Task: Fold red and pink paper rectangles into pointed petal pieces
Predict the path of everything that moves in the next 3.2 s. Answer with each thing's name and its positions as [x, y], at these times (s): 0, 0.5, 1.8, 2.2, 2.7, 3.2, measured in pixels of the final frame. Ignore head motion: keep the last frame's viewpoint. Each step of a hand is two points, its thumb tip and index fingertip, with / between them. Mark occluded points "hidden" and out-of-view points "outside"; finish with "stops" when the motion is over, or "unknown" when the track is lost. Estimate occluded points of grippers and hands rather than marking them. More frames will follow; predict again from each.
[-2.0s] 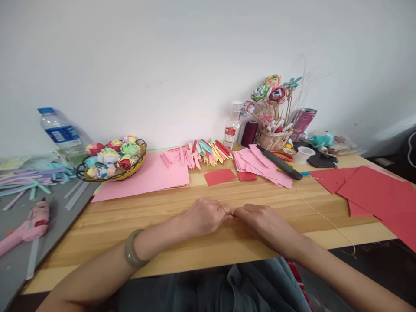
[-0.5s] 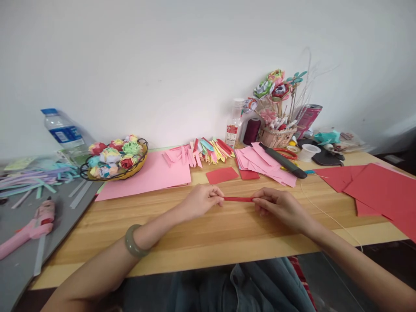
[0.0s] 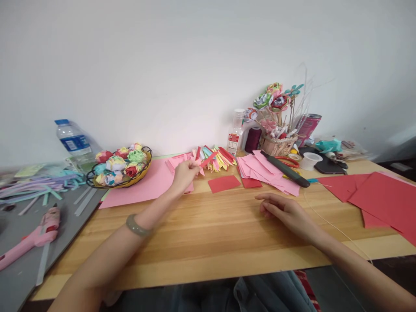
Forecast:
small red paper rectangle: [224, 184] [224, 184] [233, 219] [233, 219] [235, 215] [232, 215]
left hand: [201, 168]/[202, 171] [208, 172]/[211, 173] [223, 225]/[223, 228] [224, 229]/[221, 234] [224, 217]/[226, 216] [221, 212]/[222, 213]
right hand: [262, 202]/[255, 199] [254, 202]/[246, 202] [246, 225]/[237, 220] [247, 225]/[239, 224] [245, 213]/[242, 214] [242, 210]/[243, 210]

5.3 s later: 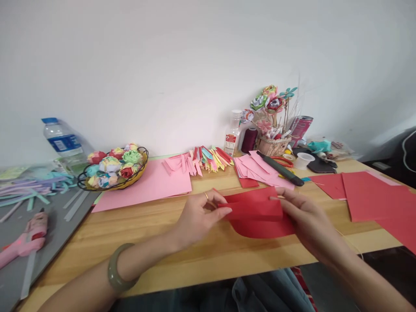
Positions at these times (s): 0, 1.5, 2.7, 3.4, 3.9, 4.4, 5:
small red paper rectangle: [254, 210] [248, 219] [250, 221] [249, 221] [247, 220] [246, 219] [244, 218]
long red paper sheet: [261, 217] [237, 233] [240, 233] [238, 239] [233, 243] [229, 247] [228, 245]
left hand: [230, 209]/[226, 209] [228, 215]/[225, 215] [229, 217]/[220, 223] [228, 219]/[222, 224] [228, 221]/[220, 226] [225, 224]/[219, 229] [225, 224]/[218, 227]
right hand: [272, 194]/[267, 196] [266, 209]/[275, 229] [271, 209]/[277, 233] [269, 208]/[275, 231] [266, 206]/[273, 227] [263, 204]/[272, 225] [261, 203]/[269, 222]

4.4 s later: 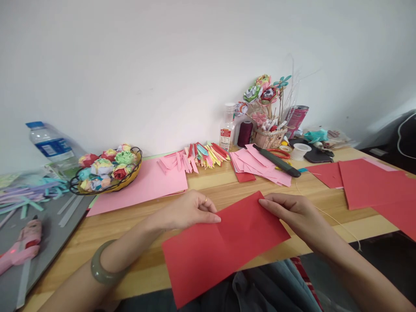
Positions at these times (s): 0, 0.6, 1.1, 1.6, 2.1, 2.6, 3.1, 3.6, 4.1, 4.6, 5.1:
small red paper rectangle: [242, 214] [240, 213] [239, 210] [238, 209] [238, 209] [237, 211] [236, 207] [235, 193] hidden hidden hidden
long red paper sheet: [223, 244] [222, 242] [220, 237] [219, 231] [220, 225] [220, 229] [219, 234] [234, 199] [236, 212] [228, 211] [230, 212]
left hand: [221, 221]/[215, 225] [221, 220]/[214, 224] [220, 216]/[212, 220] [217, 213]/[212, 217] [215, 211]/[212, 215] [216, 215]/[212, 218] [215, 214]/[215, 216] [212, 195]/[218, 193] [217, 189]/[205, 210] [212, 188]/[203, 200] [221, 199]/[219, 188]
right hand: [258, 198]/[268, 218] [256, 197]/[266, 215] [260, 200]/[253, 200] [259, 207]/[255, 209] [260, 211]/[256, 213] [261, 211]/[257, 212] [256, 203]/[254, 205] [249, 202]/[245, 202] [250, 194]/[248, 197] [248, 200]/[243, 206] [248, 199]/[250, 215]

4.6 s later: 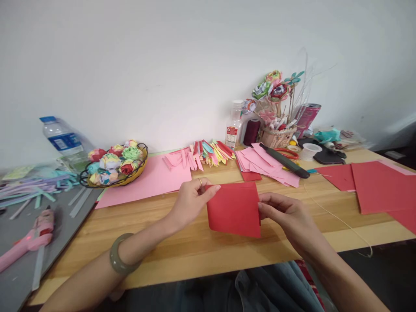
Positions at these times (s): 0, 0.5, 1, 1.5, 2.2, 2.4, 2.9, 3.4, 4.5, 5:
long red paper sheet: [234, 210] [236, 211] [234, 216] [231, 215] [240, 224] [240, 224] [235, 216] [242, 206] [240, 204] [250, 230]
left hand: [218, 186]/[208, 197] [227, 197]/[224, 186] [225, 197]/[225, 192] [224, 195]/[222, 193] [231, 205]/[241, 193] [230, 204]/[242, 195] [224, 192]/[228, 201] [221, 198]/[237, 196] [228, 211]/[238, 213] [221, 223]/[238, 225]
right hand: [255, 200]/[249, 206] [255, 199]/[256, 214] [251, 208]/[264, 227] [251, 209]/[254, 225] [260, 209]/[242, 191] [259, 211]/[239, 190] [255, 207]/[250, 189] [273, 214]/[255, 206] [246, 229]/[245, 191] [273, 237]/[254, 192]

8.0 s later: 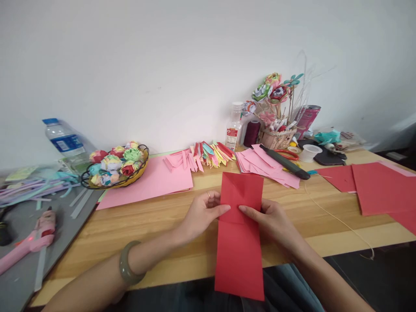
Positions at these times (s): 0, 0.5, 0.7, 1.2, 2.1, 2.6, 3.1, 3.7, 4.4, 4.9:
small red paper rectangle: [233, 199] [240, 203] [240, 203] [243, 204] [245, 209] [247, 210] [246, 209] [237, 205] [239, 207] [242, 206]
long red paper sheet: [240, 232] [231, 236] [230, 236] [232, 233] [231, 234] [231, 233] [230, 233] [226, 220] stops
left hand: [234, 207]/[228, 205] [231, 206]/[233, 209] [232, 207]/[232, 209] [233, 211]/[230, 210] [233, 212]/[232, 212] [230, 216]/[229, 210] [229, 213]/[224, 208] [220, 200]/[221, 205] [224, 206]/[237, 211] [233, 210]/[236, 212]
right hand: [239, 205]/[234, 208] [245, 188]/[244, 195] [247, 188]/[245, 197] [254, 191]/[250, 196] [261, 195]/[260, 203] [265, 196]/[261, 204] [264, 196]/[261, 204] [256, 197]/[256, 203] [259, 202]/[251, 201] [260, 213]/[251, 213]

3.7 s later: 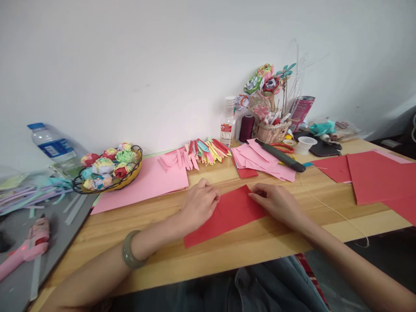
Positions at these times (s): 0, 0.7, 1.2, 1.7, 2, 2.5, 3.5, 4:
small red paper rectangle: [233, 202] [235, 203] [238, 202] stops
left hand: [216, 198]/[217, 202] [220, 204]/[234, 207] [230, 207]/[233, 208] [227, 205]/[234, 205] [226, 204]/[236, 211] [241, 232]/[233, 214] [238, 224]/[230, 217] unknown
right hand: [251, 193]/[252, 199] [255, 197]/[247, 197] [256, 208]/[247, 208] [251, 199]/[241, 192] [248, 198]/[240, 194] [260, 215]/[252, 211] [249, 200]/[249, 208] [247, 200]/[253, 205]

